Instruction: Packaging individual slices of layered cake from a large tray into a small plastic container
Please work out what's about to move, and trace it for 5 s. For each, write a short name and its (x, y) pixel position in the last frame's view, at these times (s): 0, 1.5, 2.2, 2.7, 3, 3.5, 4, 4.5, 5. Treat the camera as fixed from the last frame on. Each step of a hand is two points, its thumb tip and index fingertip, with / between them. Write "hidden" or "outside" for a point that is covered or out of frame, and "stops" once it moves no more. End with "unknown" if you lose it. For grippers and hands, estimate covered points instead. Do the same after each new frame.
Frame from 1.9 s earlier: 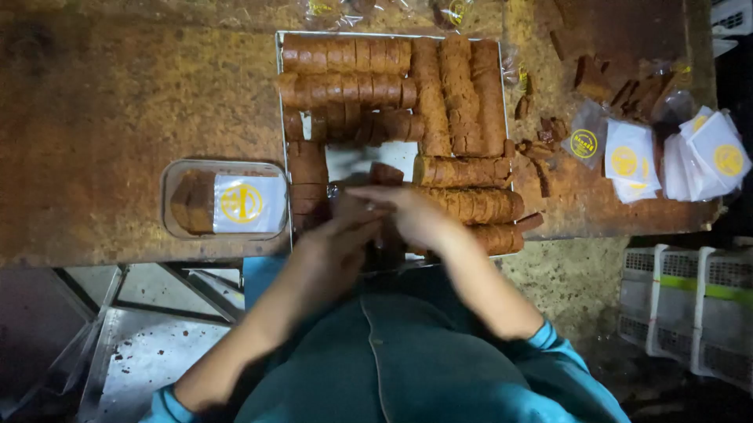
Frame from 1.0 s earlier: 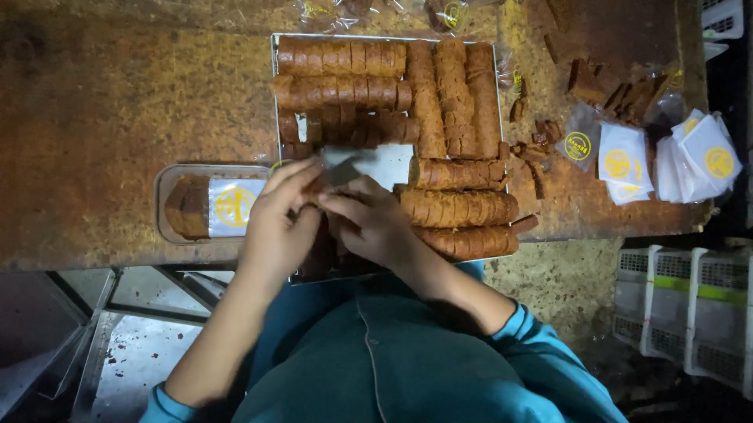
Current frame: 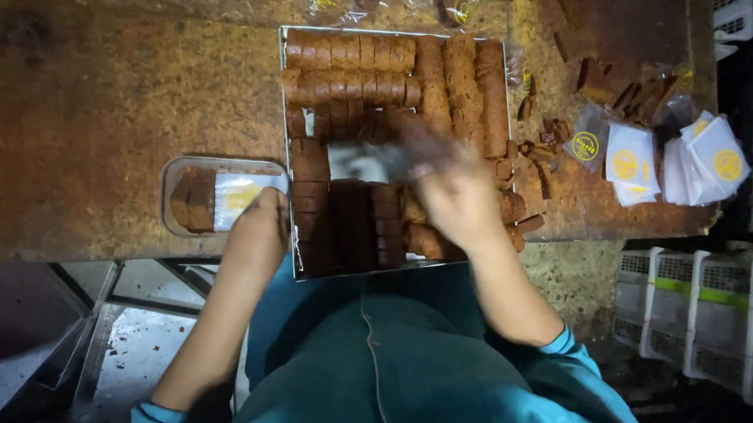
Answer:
brown cake slice: hidden (345, 166) (309, 209) (329, 219) (375, 142) hidden hidden hidden hidden
clear bag with yellow logo: hidden (246, 204) (289, 206) (311, 181) (375, 167) hidden hidden hidden hidden
brown cake slice: hidden hidden hidden hidden hidden (346, 169) (317, 204) (324, 200) (341, 200)
clear bag with yellow logo: hidden hidden hidden (246, 206) (246, 206) (249, 199) (275, 171) (306, 184) (313, 177)
left hand: (285, 218)/(281, 213) (286, 230)/(287, 211) (302, 220)/(307, 184) (322, 229)/(328, 186) (312, 213)/(308, 202) (275, 214)/(280, 202) (301, 220)/(306, 174) (321, 217)/(329, 185) (330, 217)/(338, 190)
right hand: (414, 164)/(409, 170) (439, 123)/(432, 91) (316, 218)/(320, 213) (329, 216)/(323, 190) (389, 182)/(382, 161) (358, 169)/(351, 163) (324, 211)/(321, 193) (326, 202)/(332, 188) (337, 202)/(346, 185)

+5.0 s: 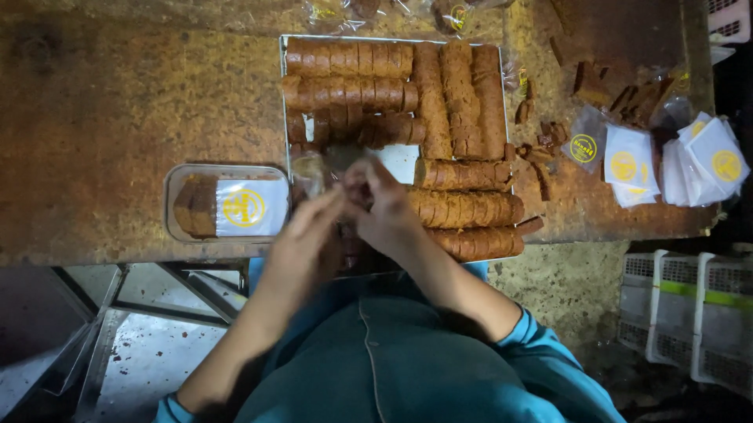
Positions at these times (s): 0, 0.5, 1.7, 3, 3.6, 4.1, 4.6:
clear bag with yellow logo: (248, 207) (252, 201) (336, 200) hidden hidden hidden hidden
brown cake slice: hidden hidden hidden hidden (369, 170) (357, 204) hidden
clear bag with yellow logo: hidden hidden hidden (253, 196) (258, 201) (317, 177) hidden
left hand: (330, 217)/(338, 191) (298, 216)/(279, 223) (344, 235)/(360, 206) (301, 198)/(284, 211) (279, 213)/(287, 200) (331, 236)/(350, 210) (304, 221)/(288, 222)
right hand: (337, 202)/(346, 185) (358, 228)/(350, 201) (365, 194)/(367, 187) (443, 147)/(432, 117) (364, 191)/(374, 150) (333, 226)/(338, 175) (362, 186)/(359, 163)

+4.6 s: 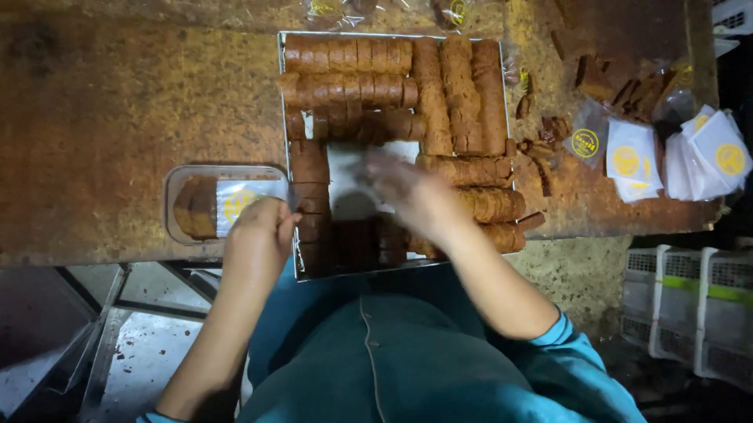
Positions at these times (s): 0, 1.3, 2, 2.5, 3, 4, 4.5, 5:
brown cake slice: hidden (367, 182) (346, 236) (452, 52) hidden hidden hidden hidden
clear bag with yellow logo: (253, 203) (314, 201) (342, 241) (449, 48) hidden hidden hidden hidden
brown cake slice: hidden hidden hidden hidden (360, 184) (338, 212) (353, 209) hidden
clear bag with yellow logo: hidden (251, 205) (251, 205) (247, 205) (247, 201) (309, 179) (317, 188) hidden
left hand: (301, 218)/(285, 219) (356, 250)/(363, 229) (331, 209)/(330, 200) (292, 225)/(288, 208) (283, 217)/(274, 215) (316, 215)/(330, 179) (340, 240)/(355, 210) (292, 220)/(285, 218)
right hand: (358, 182)/(355, 159) (370, 186)/(366, 165) (356, 201)/(345, 187) (428, 133)/(481, 63) (370, 176)/(362, 165) (334, 230)/(324, 191) (343, 216)/(348, 193) (377, 230)/(365, 203)

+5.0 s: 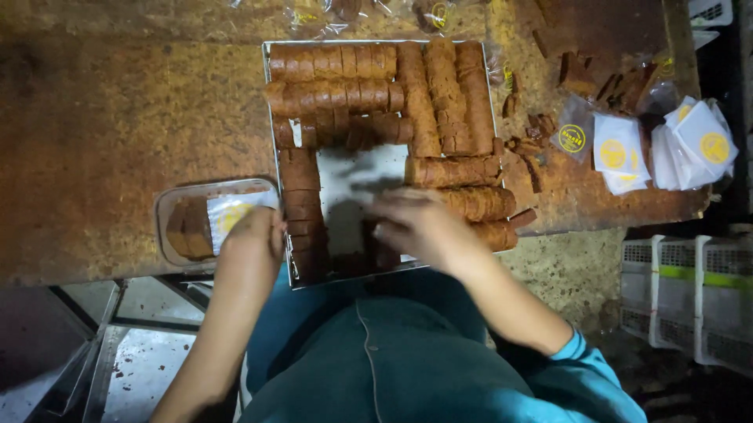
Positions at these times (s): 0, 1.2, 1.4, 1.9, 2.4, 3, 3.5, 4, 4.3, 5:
brown cake slice: hidden (336, 227) (336, 227) (324, 198) (363, 138) hidden hidden hidden hidden hidden
clear bag with yellow logo: hidden (235, 217) (239, 217) (284, 206) (375, 160) hidden hidden hidden hidden hidden
brown cake slice: hidden hidden hidden hidden hidden (349, 195) (324, 209) hidden hidden hidden
clear bag with yellow logo: hidden hidden hidden (235, 221) (235, 221) (248, 207) (289, 171) hidden hidden hidden
brown cake slice: hidden hidden hidden hidden hidden (378, 253) (378, 253) (378, 253) (374, 248) (341, 205)
clear bag with yellow logo: hidden hidden hidden hidden hidden hidden (235, 219) (240, 213) (238, 213) (330, 183)
left hand: (285, 226)/(278, 224) (289, 214)/(298, 208) (277, 228)/(277, 226) (309, 226)/(307, 194) (306, 229)/(313, 230) (281, 216)/(284, 206) (315, 219)/(319, 178) (264, 245)/(278, 224) (267, 229)/(270, 220) (354, 248)/(361, 222)
right hand: (368, 232)/(355, 206) (412, 138)/(444, 79) (346, 193)/(340, 147) (326, 217)/(339, 179) (391, 179)/(384, 165) (364, 194)/(355, 179) (340, 235)/(313, 188) (522, 129)/(546, 101) (378, 258)/(366, 237) (353, 215)/(345, 172)

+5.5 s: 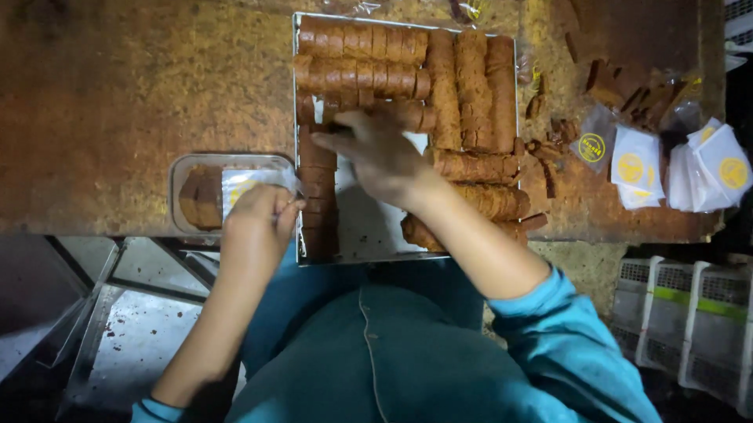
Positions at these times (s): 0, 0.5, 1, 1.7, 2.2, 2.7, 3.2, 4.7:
brown cake slice: hidden (342, 131) (367, 190) (353, 188) (356, 197) (373, 179) (378, 186) hidden
clear bag with yellow logo: (256, 188) (250, 189) (311, 177) (336, 161) (342, 154) (357, 151) (372, 177) hidden
left hand: (301, 205)/(285, 210) (287, 202)/(287, 197) (333, 216)/(342, 173) (342, 200)/(350, 162) (347, 202)/(355, 170) (378, 208)/(389, 193) (402, 238)/(408, 212) (284, 207)/(280, 199)
right hand: (359, 147)/(313, 139) (356, 150)/(336, 115) (373, 209)/(383, 171) (363, 214)/(347, 192) (365, 206)/(350, 185) (383, 186)/(382, 176) (397, 179)/(391, 169) (348, 149)/(333, 130)

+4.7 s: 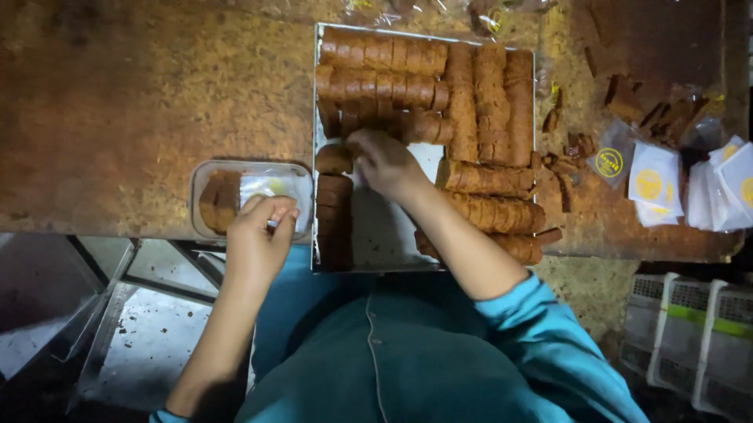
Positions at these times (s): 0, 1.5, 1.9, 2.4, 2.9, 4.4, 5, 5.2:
brown cake slice: (334, 159) (327, 173) (327, 195) (424, 124) hidden hidden hidden hidden
clear bag with yellow logo: (271, 195) (279, 189) (295, 158) (420, 134) hidden hidden hidden hidden
brown cake slice: hidden hidden hidden (331, 180) (337, 165) (321, 202) hidden hidden
clear bag with yellow logo: hidden hidden (262, 199) (270, 200) (273, 197) (281, 162) hidden hidden
clear bag with yellow logo: hidden hidden hidden hidden hidden (257, 200) (269, 206) (275, 202)
left hand: (299, 214)/(295, 206) (311, 205)/(313, 200) (318, 202)/(336, 175) (308, 219)/(313, 222) (296, 205)/(309, 187) (298, 204)/(320, 170) (313, 223)/(307, 222) (312, 224)/(311, 220)
right hand: (363, 158)/(350, 138) (336, 190)/(351, 156) (332, 212)/(332, 192) (426, 144)/(419, 113) (341, 178)/(366, 142) (328, 210)/(313, 193) (343, 175)/(344, 154) (321, 212)/(325, 195)

